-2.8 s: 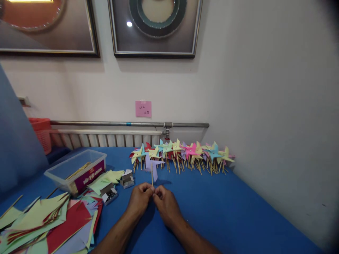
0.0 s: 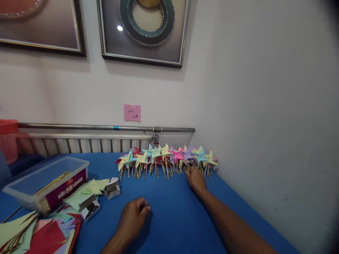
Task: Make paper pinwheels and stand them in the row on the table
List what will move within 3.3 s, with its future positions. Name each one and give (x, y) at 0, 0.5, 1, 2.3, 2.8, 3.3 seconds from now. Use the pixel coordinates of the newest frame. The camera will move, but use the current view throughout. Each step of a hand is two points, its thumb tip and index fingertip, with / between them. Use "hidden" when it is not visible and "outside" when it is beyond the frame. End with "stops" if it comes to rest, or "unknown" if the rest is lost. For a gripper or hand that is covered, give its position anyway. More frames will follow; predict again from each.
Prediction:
red pinwheel paper: (47, 238) (47, 238) (47, 238) hidden hidden (143, 189)
left hand: (147, 206)/(147, 213) (147, 207)/(147, 214) (137, 205)/(138, 207) unknown
right hand: (189, 173)/(188, 173) (186, 176)/(185, 175) (135, 208)/(136, 219) (133, 213)/(138, 225) (133, 210)/(139, 222) (153, 187)/(148, 190)

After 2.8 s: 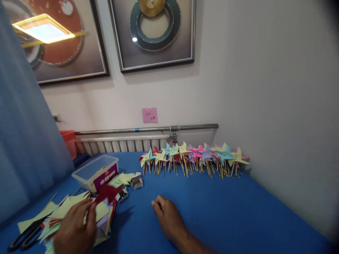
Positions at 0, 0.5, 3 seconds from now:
red pinwheel paper: hidden (160, 183) (168, 193)
right hand: (153, 200)/(158, 211) (170, 182)/(166, 185) (165, 186)/(163, 190)

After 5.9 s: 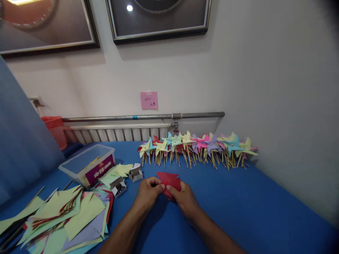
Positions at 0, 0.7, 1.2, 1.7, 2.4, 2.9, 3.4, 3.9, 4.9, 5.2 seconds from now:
red pinwheel paper: (169, 184) (169, 185) (169, 185) (169, 185) (161, 182) (163, 184) (164, 184) (165, 184) stops
left hand: (165, 183)/(161, 187) (165, 183)/(161, 189) (166, 182)/(161, 189) (168, 183)/(161, 189) (157, 179)/(153, 184) (163, 181)/(157, 186) (162, 182)/(157, 187) (164, 184)/(158, 188) stops

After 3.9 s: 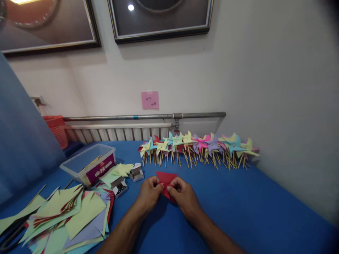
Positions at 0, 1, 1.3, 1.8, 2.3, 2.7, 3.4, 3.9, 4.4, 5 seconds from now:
right hand: (169, 187)/(172, 189) (169, 188)/(172, 188) (169, 184)/(172, 176) (174, 179)/(170, 179) (171, 180)/(171, 181) (170, 182)/(169, 180) (169, 186)/(169, 179) (170, 183)/(172, 169) (167, 184)/(166, 183) (168, 184)/(168, 182)

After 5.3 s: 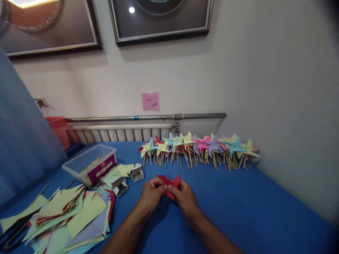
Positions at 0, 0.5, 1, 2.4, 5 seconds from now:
small open box of pins: (120, 188) (120, 188) hidden (127, 182) (124, 184)
left hand: (170, 185)/(164, 189) (169, 185)/(163, 189) (143, 179)/(144, 183) (124, 185)/(127, 186) (150, 195)/(152, 199)

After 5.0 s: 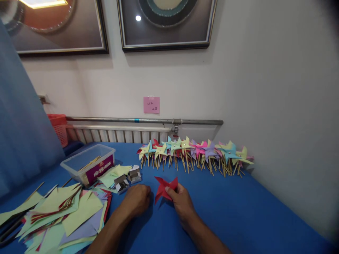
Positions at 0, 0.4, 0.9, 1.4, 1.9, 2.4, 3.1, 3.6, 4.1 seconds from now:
left hand: (146, 196)/(148, 200) (149, 188)/(150, 191) (161, 188)/(159, 191) (158, 186)/(161, 186) (162, 187)/(161, 192) (162, 188)/(163, 192) (161, 188)/(163, 193) (164, 188)/(163, 190) (161, 188)/(162, 191)

